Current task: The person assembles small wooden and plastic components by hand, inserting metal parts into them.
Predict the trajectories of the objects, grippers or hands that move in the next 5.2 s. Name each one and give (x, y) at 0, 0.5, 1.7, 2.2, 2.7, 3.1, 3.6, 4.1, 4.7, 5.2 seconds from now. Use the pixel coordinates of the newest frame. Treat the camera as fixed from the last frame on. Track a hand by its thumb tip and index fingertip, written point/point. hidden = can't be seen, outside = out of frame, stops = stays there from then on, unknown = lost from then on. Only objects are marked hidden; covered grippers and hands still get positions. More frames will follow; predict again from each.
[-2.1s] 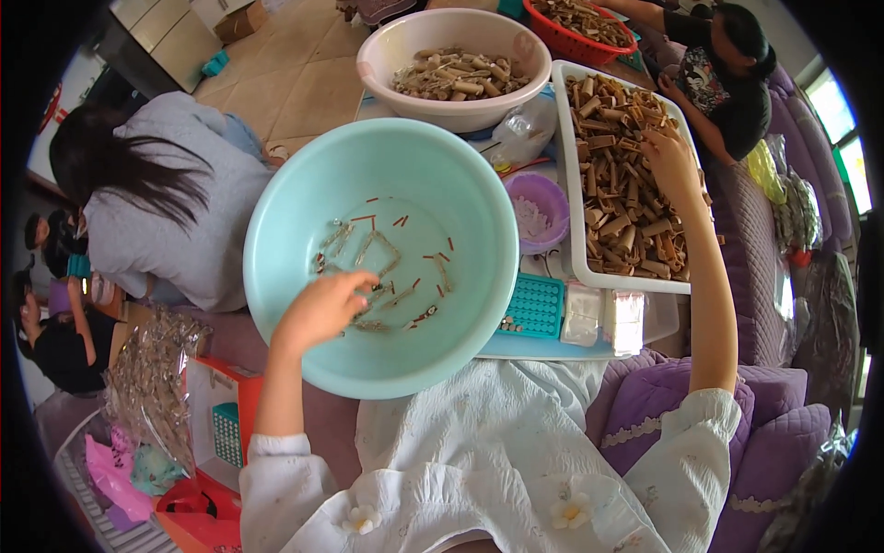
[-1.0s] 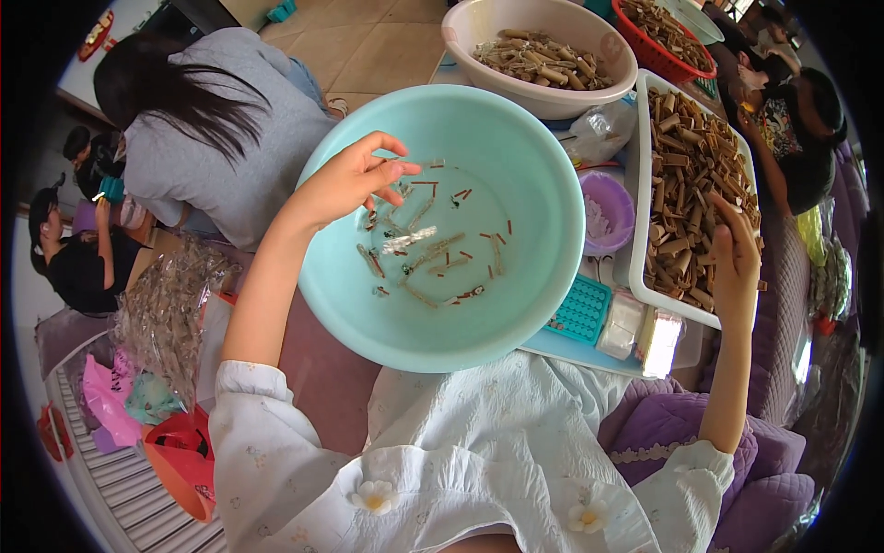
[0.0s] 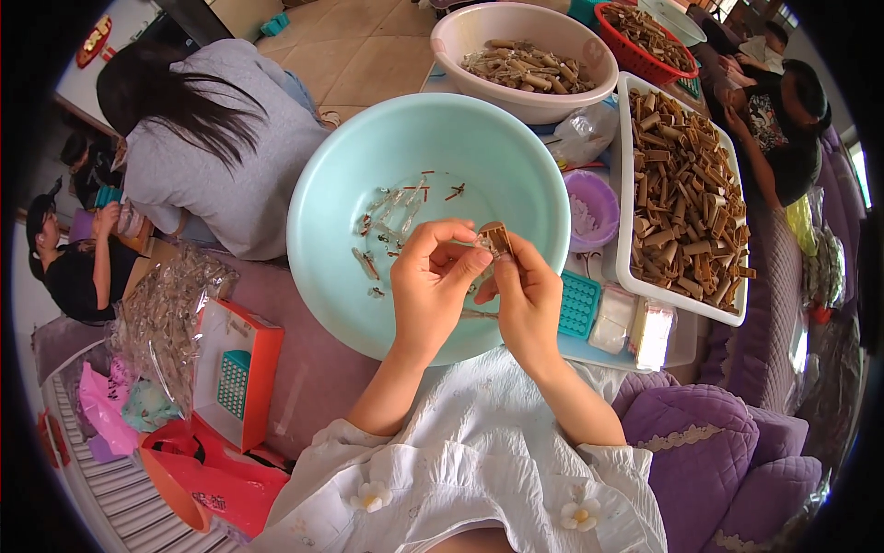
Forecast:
brown plastic casing half: (495, 241) (482, 261) (473, 278) (492, 286) (511, 290) (491, 269) (502, 302) (506, 308) (489, 309) (498, 313)
left hand: (484, 251)/(469, 234) (485, 274)/(498, 233) (458, 270)/(467, 243) (486, 284)/(488, 253) (528, 300)/(523, 262) (502, 273)/(498, 236) (509, 303)/(512, 270) (514, 312)/(522, 283) (496, 304)/(509, 287) (503, 311)/(511, 290)
right hand: (502, 253)/(489, 233) (489, 270)/(472, 258) (504, 302)/(510, 274) (515, 311)/(519, 292) (524, 295)/(531, 265) (565, 312)/(574, 294) (561, 319)/(566, 308) (517, 320)/(525, 307) (561, 295)/(568, 279) (546, 288)/(549, 280)

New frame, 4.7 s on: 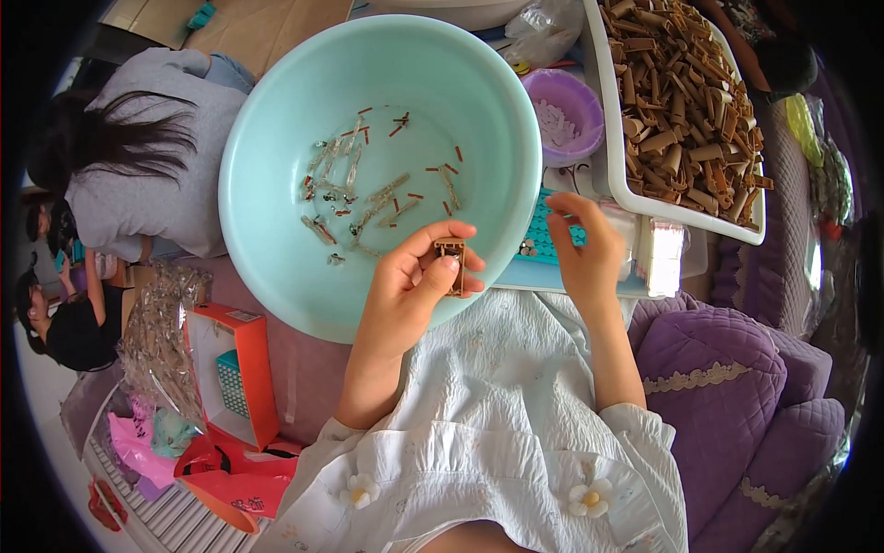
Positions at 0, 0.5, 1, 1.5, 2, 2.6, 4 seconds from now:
brown plastic casing half: (449, 264) (461, 267) (473, 262) (442, 254) (459, 260) (465, 250) (428, 237)
left hand: (456, 258)/(471, 230) (465, 266)/(475, 233) (481, 273)/(487, 238) (441, 245)/(461, 228) (464, 259)/(474, 233) (475, 260)/(482, 233) (418, 225)/(435, 197)
right hand: (544, 225)/(550, 205) (528, 215)/(530, 205) (492, 263)/(501, 258) (530, 223)/(532, 210) (540, 238)/(547, 225) (491, 259)/(490, 246) (690, 105)/(686, 100)

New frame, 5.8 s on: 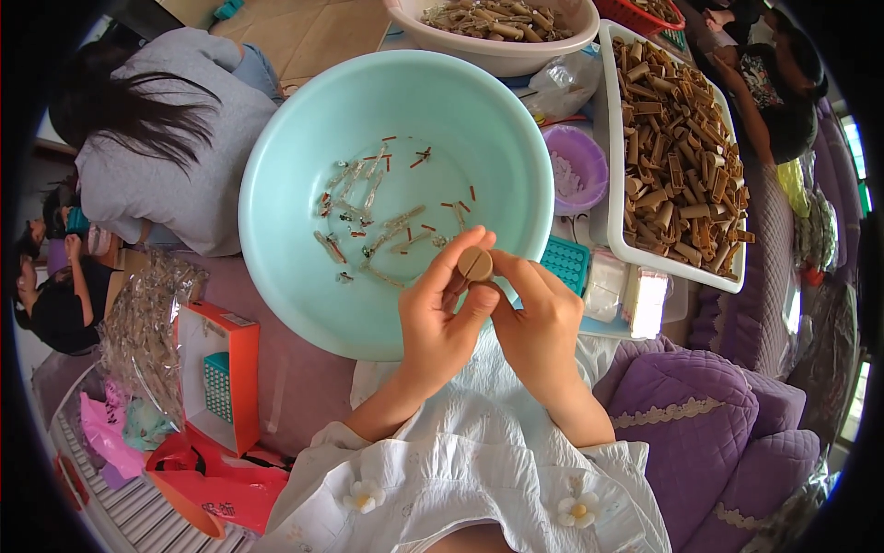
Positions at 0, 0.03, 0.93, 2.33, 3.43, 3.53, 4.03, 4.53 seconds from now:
brown plastic casing half: (470, 264) (471, 269) (345, 268) (366, 259) (507, 296) (507, 289) (504, 287) (499, 287)
brown plastic casing cover: (481, 265) (482, 271) (351, 269) (370, 258) (512, 296) (511, 289) (508, 287) (504, 287)
left hand: (484, 274)/(476, 233) (487, 277)/(478, 235) (310, 239)/(363, 269) (335, 237)/(381, 252) (500, 272)/(529, 266) (494, 264)/(527, 259) (488, 261)/(524, 257) (485, 261)/(521, 258)
right hand: (487, 281)/(494, 258) (486, 282)/(494, 260) (544, 161)/(543, 162) (590, 130)/(582, 125) (536, 287)/(525, 261) (536, 283)/(530, 255) (527, 266)/(525, 258) (524, 275)/(521, 267)

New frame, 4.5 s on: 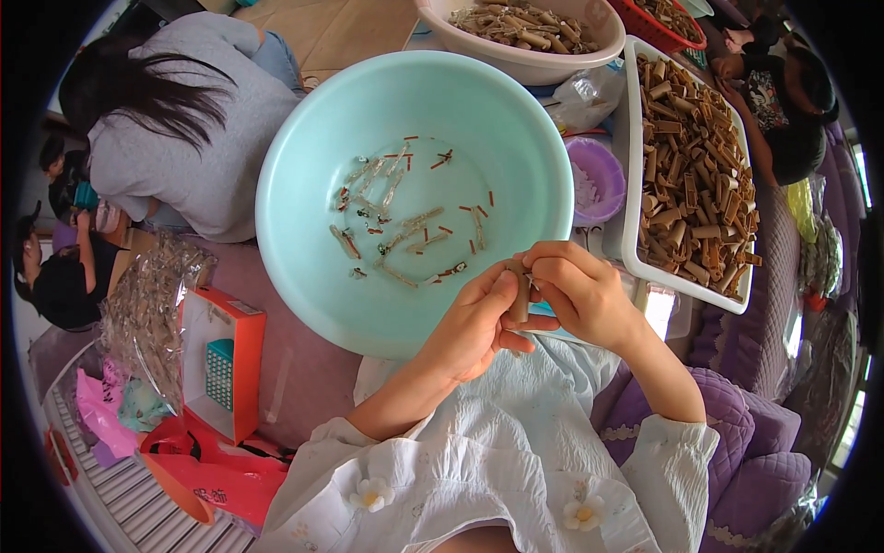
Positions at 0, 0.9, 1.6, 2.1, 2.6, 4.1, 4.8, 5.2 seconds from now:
brown plastic casing half: (517, 294) outside hidden hidden hidden hidden hidden hidden
brown plastic casing cover: (521, 294) outside hidden hidden hidden hidden hidden hidden
coiled wire light string: hidden hidden (439, 169) (412, 117) (449, 207) hidden hidden hidden
brown plastic casing half: hidden hidden hidden (731, 171) (458, 181) (467, 256) (482, 253) (491, 273)
left hand: (505, 267)/(538, 267) (450, 118)/(452, 111) (434, 174)/(441, 164) (408, 98)/(414, 89) (456, 210)/(439, 187) (472, 266)/(462, 221) (488, 253)/(487, 217) (492, 265)/(496, 236)
right hand: (542, 284)/(540, 277) (626, 22)/(624, 3) (705, 186)/(708, 166) (735, 183)/(730, 169) (477, 196)/(467, 194) (499, 266)/(503, 230) (572, 274)/(580, 253) (543, 294)/(547, 277)

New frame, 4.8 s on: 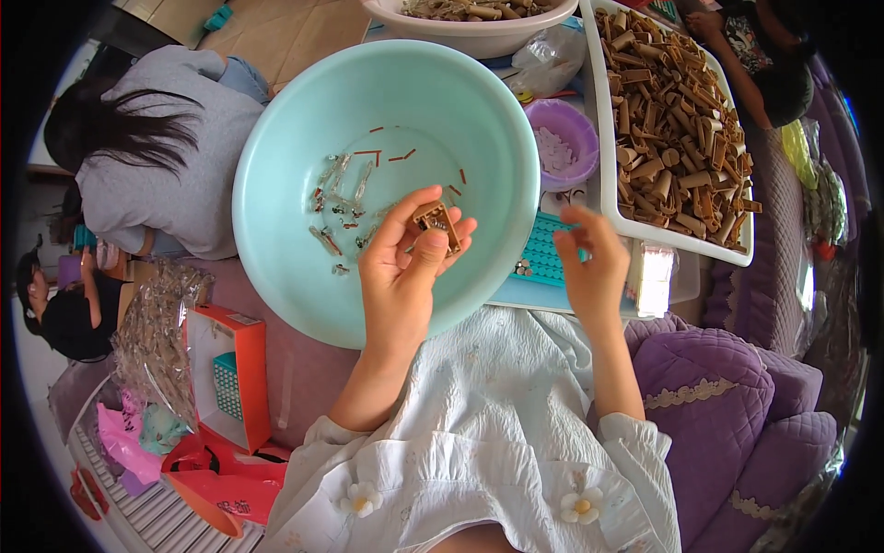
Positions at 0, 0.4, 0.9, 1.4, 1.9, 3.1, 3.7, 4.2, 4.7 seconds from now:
brown plastic casing half: (437, 228) (455, 248) (454, 253) (472, 270) (478, 277) (454, 283) (464, 273) (451, 274) hidden
left hand: (440, 227)/(438, 190) (454, 239)/(457, 210) (450, 248)/(450, 212) (475, 282)/(474, 235) (485, 289)/(483, 246) (461, 289)/(463, 250) (469, 276)/(474, 247) (453, 270)/(464, 247) unknown
right hand: (550, 240)/(556, 217) (531, 266)/(532, 248) (539, 254)/(539, 243) (494, 300)/(503, 302) (502, 274)/(507, 272) (535, 254)/(536, 245) (510, 273)/(508, 261) (525, 263)/(522, 250) (531, 267)/(524, 249)

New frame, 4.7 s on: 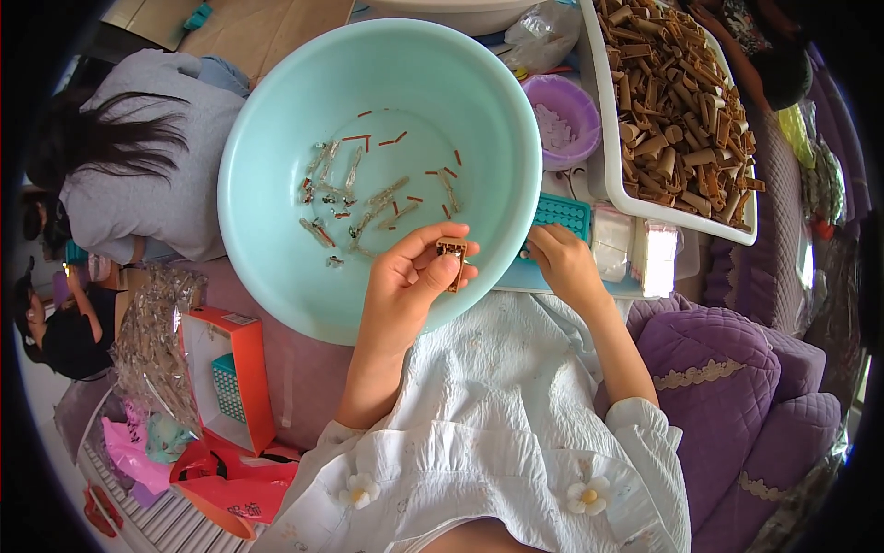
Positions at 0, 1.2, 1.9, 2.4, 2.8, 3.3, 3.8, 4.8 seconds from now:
brown plastic casing half: hidden (471, 250) (438, 247) (420, 226) (419, 225) (440, 229) (466, 245) (512, 327)
brown plastic casing cover: hidden hidden hidden hidden hidden (656, 206) (563, 250) (513, 313)
right hand: (533, 250)/(525, 231) (491, 254)/(504, 251) (520, 181)/(508, 146) (653, 85)/(669, 87) (659, 118)/(659, 100) (662, 223)/(664, 216) (564, 266)/(569, 235) (500, 320)/(504, 283)

